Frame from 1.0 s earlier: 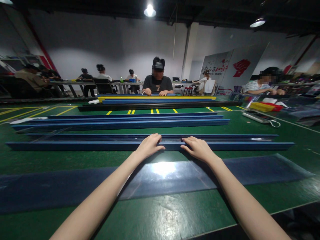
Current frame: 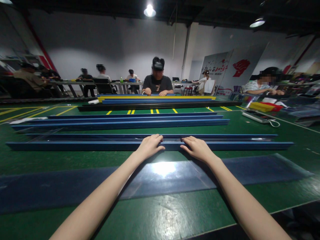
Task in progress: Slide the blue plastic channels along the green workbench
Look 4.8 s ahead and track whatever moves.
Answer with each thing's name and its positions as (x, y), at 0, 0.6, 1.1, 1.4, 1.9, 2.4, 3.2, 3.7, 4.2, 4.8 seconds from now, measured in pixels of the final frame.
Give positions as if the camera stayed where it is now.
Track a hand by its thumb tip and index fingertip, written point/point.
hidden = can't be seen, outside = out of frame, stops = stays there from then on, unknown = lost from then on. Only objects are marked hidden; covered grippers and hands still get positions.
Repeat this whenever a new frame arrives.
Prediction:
long blue plastic channel: (152, 143) (152, 143) (153, 143) (153, 143) (154, 142) (154, 143) (154, 142) (154, 143) (153, 143) (165, 143)
right hand: (182, 146)/(182, 143) (181, 146)/(183, 145) (182, 146)/(184, 146) (182, 146)/(184, 146) (182, 146)/(184, 146) (182, 146)/(184, 146) (182, 146)/(184, 146) (176, 147)/(177, 146) (177, 144)/(177, 145) (190, 143)/(190, 145)

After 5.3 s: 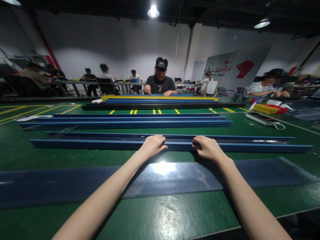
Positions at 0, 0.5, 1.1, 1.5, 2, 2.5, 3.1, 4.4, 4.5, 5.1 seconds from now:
long blue plastic channel: (170, 143) (170, 143) (175, 143) stops
right hand: (195, 145)/(195, 146) (176, 146)/(178, 145) (185, 145)/(186, 146) (191, 144)/(191, 145) (190, 145)/(190, 147) (185, 147)/(185, 144) (183, 147)/(183, 143) stops

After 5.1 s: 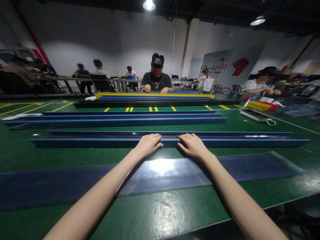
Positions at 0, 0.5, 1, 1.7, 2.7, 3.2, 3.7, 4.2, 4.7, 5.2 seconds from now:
long blue plastic channel: (173, 140) (173, 140) (174, 140) (174, 140) (175, 140) (184, 139) (190, 139) (190, 139) (190, 139) (193, 139)
right hand: (179, 144)/(178, 141) (175, 144)/(174, 141) (176, 142)/(178, 142) (176, 142)/(179, 142) (177, 141)/(179, 142) (187, 140)/(189, 142) (191, 140)/(194, 142) (186, 140)/(191, 141) (177, 142)/(181, 141) (170, 140)/(175, 141)

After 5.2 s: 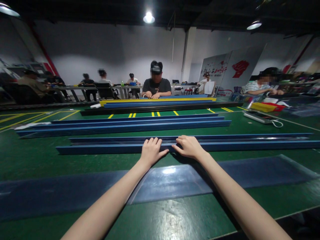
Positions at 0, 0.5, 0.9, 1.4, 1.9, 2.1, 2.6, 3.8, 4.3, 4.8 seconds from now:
right hand: (173, 145)/(178, 146) (177, 146)/(181, 146) (176, 146)/(181, 146) (176, 147)/(180, 147) (174, 147)/(178, 147) (174, 147)/(178, 147) (176, 146)/(179, 147) (179, 147)/(181, 147) stops

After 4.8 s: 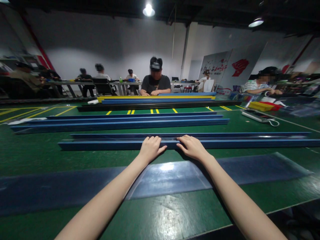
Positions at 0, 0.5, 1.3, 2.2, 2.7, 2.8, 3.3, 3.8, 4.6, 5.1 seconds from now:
long blue plastic channel: (198, 141) (198, 141) (198, 141) (197, 141) (198, 141) (198, 142) (198, 141) (199, 141) (206, 143) (206, 143)
right hand: (178, 144)/(177, 142) (178, 144)/(177, 142) (177, 145)/(176, 142) (174, 144)/(176, 143) (174, 143)/(177, 144) (174, 144)/(177, 144) (174, 144)/(178, 144) (176, 143)/(178, 144) (188, 145)/(190, 146) (178, 146)/(182, 146)

